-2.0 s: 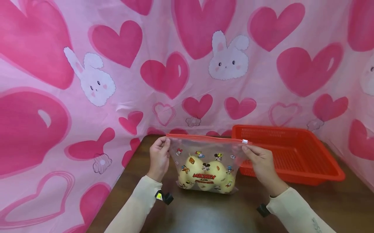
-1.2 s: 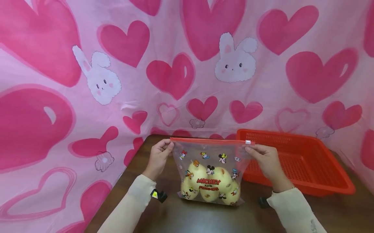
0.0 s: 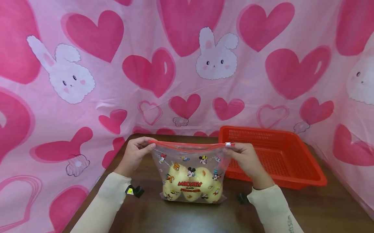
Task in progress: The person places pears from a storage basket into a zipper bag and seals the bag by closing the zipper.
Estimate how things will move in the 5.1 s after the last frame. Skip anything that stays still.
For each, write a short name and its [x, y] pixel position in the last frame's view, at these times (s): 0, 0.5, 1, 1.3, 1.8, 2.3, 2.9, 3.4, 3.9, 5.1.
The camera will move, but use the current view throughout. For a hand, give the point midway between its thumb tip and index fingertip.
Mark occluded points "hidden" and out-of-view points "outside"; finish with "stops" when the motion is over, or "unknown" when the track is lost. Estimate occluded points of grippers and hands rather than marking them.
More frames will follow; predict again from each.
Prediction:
left hand: [155, 144] [163, 138] [198, 145] [221, 151] [230, 144] [229, 144] [229, 146] [225, 148] [221, 145] [214, 145]

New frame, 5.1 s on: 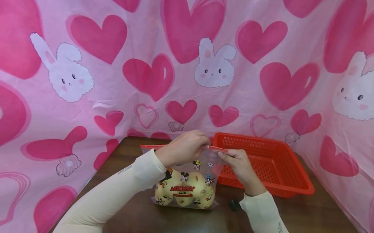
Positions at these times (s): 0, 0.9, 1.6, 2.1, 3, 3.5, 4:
left hand: [209, 149] [204, 149] [201, 148] [199, 148] [194, 148] [191, 148] [189, 146]

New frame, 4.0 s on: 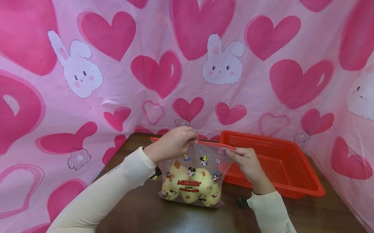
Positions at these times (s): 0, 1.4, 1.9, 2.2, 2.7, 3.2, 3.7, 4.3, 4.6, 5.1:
left hand: [197, 143] [190, 142] [188, 142] [186, 141] [183, 141] [181, 141] [178, 141] [174, 140] [171, 140] [169, 140]

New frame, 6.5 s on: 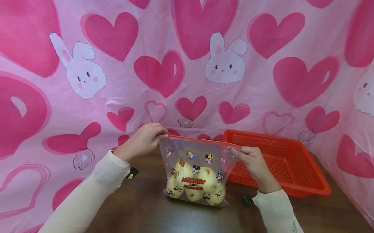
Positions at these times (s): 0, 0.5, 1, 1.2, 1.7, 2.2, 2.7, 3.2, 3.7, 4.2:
left hand: [166, 138] [164, 137] [163, 137] [163, 137] [163, 139] [165, 142] [165, 141] [162, 144] [159, 145] [155, 149]
right hand: [231, 150] [231, 150] [231, 149] [231, 149] [231, 149] [230, 149] [232, 149] [233, 152] [232, 154] [230, 162]

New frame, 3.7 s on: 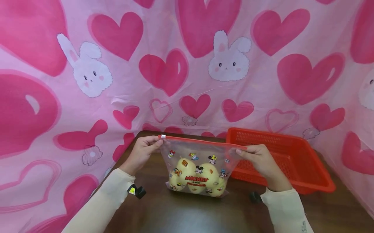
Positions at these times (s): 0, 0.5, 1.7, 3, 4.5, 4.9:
clear Mickey zipper bag of pears: [199, 167] [196, 171] [188, 192] [189, 181] [191, 177] [190, 174]
left hand: [164, 142] [160, 146] [149, 162] [158, 147] [165, 143] [167, 140]
right hand: [236, 151] [234, 158] [230, 174] [221, 150] [220, 147] [220, 145]

